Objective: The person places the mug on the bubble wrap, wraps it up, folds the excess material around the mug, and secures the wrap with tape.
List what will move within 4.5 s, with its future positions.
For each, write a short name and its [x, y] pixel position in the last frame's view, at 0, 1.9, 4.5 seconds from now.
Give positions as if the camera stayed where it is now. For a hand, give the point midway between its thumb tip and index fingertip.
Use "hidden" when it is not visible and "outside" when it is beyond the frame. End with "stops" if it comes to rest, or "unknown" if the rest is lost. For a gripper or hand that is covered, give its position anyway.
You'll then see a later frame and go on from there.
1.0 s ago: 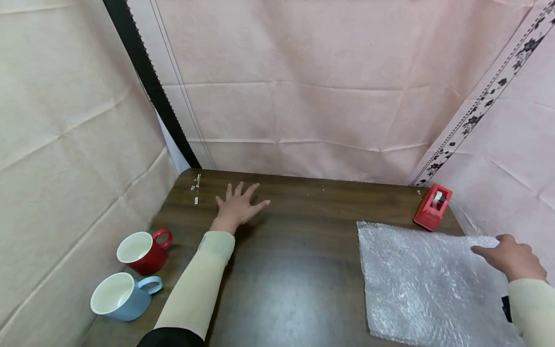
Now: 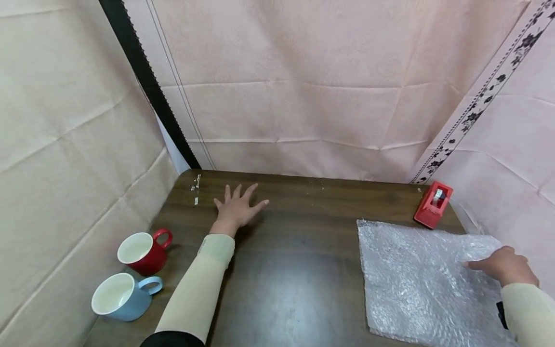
bubble wrap sheet: [435, 282] hidden [316, 228]

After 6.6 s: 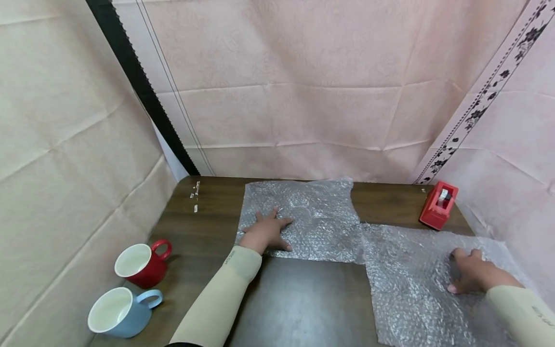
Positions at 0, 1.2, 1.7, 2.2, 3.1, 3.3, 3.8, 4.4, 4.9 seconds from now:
red mug: [141, 266] [141, 266] [141, 266] [141, 266] [141, 266] [141, 266] [141, 266] [148, 263] [162, 254]
left hand: [291, 233] [289, 230] [289, 229] [287, 229] [285, 229] [273, 223] [161, 239] [144, 260] [159, 245]

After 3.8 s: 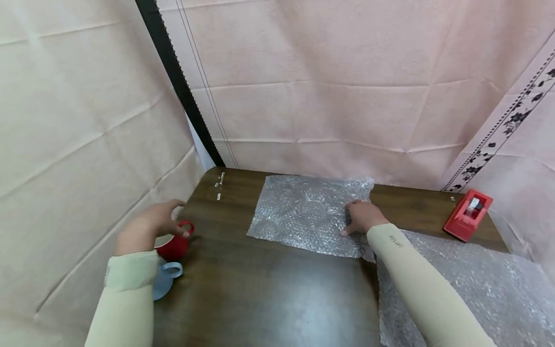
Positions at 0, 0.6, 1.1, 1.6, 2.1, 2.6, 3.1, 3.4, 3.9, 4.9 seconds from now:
red mug: [173, 245] [173, 242] [185, 235] [252, 205] [308, 199] [316, 202] stops
left hand: [184, 220] [169, 239] [183, 226] [253, 200] [308, 192] [318, 195] [314, 197] stops
right hand: [343, 221] [343, 222] [343, 221] [342, 220] [342, 221] [342, 221] [342, 221] [342, 220] [365, 185] [332, 190]

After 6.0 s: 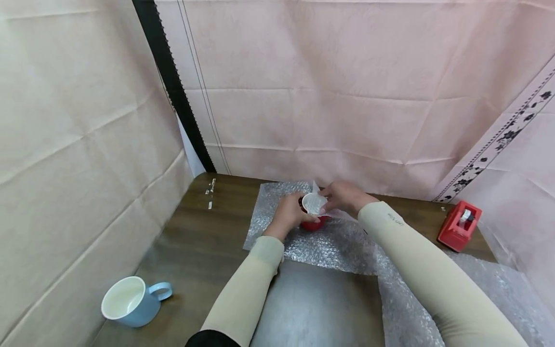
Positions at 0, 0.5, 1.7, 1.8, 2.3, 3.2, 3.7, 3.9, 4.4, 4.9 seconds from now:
bubble wrap sheet: [313, 231] [313, 232] [320, 232] [321, 231] [329, 228] [330, 227] [329, 227] [329, 226] [324, 224] [310, 220]

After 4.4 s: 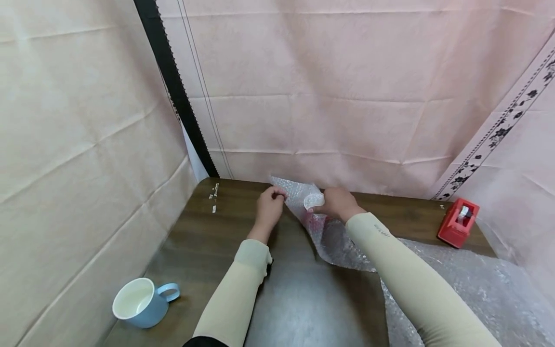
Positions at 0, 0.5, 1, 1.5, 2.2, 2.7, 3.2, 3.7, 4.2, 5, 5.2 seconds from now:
bubble wrap sheet: [324, 224] [311, 220] [313, 218] [321, 220] [324, 219] [323, 221] [321, 219] [331, 215] [329, 215] [319, 218] [318, 219]
left hand: [283, 196] [269, 206] [275, 205] [305, 197] [303, 207] [303, 208] [307, 206] [309, 208] [309, 208] [309, 204] [306, 202]
right hand: [316, 212] [309, 208] [308, 206] [309, 206] [315, 199] [314, 205] [314, 205] [354, 189] [355, 209] [316, 196] [310, 202]

